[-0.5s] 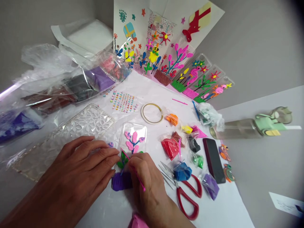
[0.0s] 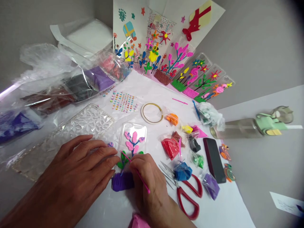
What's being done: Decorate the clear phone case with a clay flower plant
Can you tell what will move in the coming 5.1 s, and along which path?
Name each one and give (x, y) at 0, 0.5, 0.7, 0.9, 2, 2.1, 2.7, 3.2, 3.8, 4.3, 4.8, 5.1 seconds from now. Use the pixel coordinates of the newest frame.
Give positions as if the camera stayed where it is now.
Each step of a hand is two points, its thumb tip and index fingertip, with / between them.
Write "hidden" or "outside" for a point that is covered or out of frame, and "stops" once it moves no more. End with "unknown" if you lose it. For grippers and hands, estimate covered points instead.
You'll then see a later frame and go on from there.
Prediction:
pink plastic clay sculpting tool: (137, 173) (139, 177) (135, 175) (136, 176) (137, 177) (142, 175) (135, 176) (135, 180) (134, 183) (133, 184) (139, 186) (138, 192)
right hand: (139, 169)/(126, 169) (140, 171)/(127, 171) (138, 174)/(125, 175) (140, 175)/(126, 174) (138, 175)/(126, 177) (139, 173)/(130, 175) (138, 176)/(125, 174) (140, 176)/(124, 178) (138, 178)/(123, 181) (138, 179)/(123, 183) (140, 183)/(128, 185) (139, 188)/(128, 192)

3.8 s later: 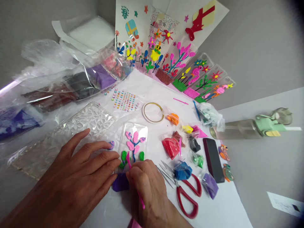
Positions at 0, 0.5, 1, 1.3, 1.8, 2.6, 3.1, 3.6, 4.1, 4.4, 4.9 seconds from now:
pink plastic clay sculpting tool: (135, 182) (134, 183) (140, 184) (139, 190) (132, 189) (140, 190) (159, 177) (189, 203) (176, 207) (169, 212) (162, 217)
left hand: (112, 171)/(123, 167) (113, 172)/(122, 168) (109, 173)/(122, 168) (112, 173)/(123, 169) (110, 172)/(122, 169) (111, 173)/(123, 168) (110, 167)/(122, 166) (109, 183)/(78, 214) unknown
right hand: (139, 177)/(124, 179) (139, 178)/(124, 181) (140, 182)/(129, 183) (139, 186)/(129, 190) (134, 180)/(123, 189) (139, 184)/(130, 191) (153, 175)/(148, 178) (203, 215)/(181, 192) (183, 223)/(160, 194) outside/(156, 195) outside/(159, 213)

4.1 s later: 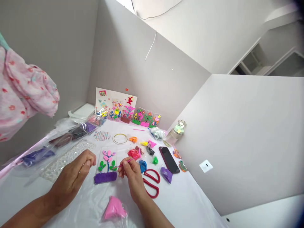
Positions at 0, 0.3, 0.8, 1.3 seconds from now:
pink plastic clay sculpting tool: (125, 163) (123, 165) (119, 166) (121, 166)
left hand: (90, 159)/(92, 167) (102, 168)/(105, 162) (110, 171)/(111, 175) (112, 169)/(110, 176)
right hand: (123, 159)/(121, 166) (119, 164)/(119, 167) (121, 163)/(118, 168) (123, 163)/(119, 167)

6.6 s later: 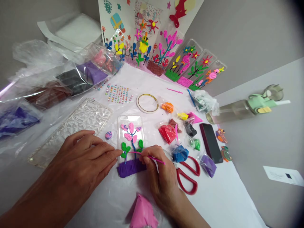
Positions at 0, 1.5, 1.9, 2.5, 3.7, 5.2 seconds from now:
pink plastic clay sculpting tool: (146, 156) (148, 152) (150, 154) (145, 157) (137, 166) (143, 160)
right hand: (149, 157)/(141, 160) (149, 153)/(141, 156) (150, 154)/(142, 155) (147, 156)/(137, 157) (138, 166)/(132, 170) (144, 163)/(138, 165)

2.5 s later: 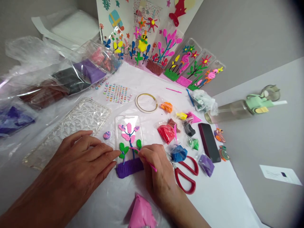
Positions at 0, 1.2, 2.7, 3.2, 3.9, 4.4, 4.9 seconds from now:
pink plastic clay sculpting tool: (144, 157) (135, 166) (142, 161) (135, 163) (138, 163) (140, 163) (139, 165)
left hand: (110, 161)/(120, 159) (114, 157)/(113, 160) (110, 156)/(111, 162) (113, 159)/(109, 163) (111, 157)/(110, 162) (114, 157)/(118, 154) (116, 157)/(120, 153)
right hand: (146, 156)/(135, 157) (137, 167)/(131, 171) (143, 163)/(137, 166) (135, 166)/(128, 168) (138, 165)/(131, 168) (142, 165)/(135, 168) (139, 167)/(132, 170)

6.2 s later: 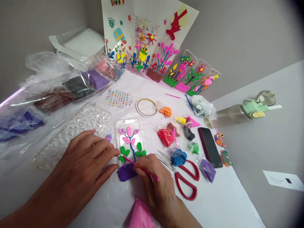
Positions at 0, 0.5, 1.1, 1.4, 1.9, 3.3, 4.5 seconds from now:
right hand: (140, 169)/(133, 170) (139, 168)/(129, 174) (142, 170)/(132, 175) (141, 171)/(131, 176) (142, 171)/(135, 176) (141, 168)/(130, 166) (142, 169)/(129, 171)

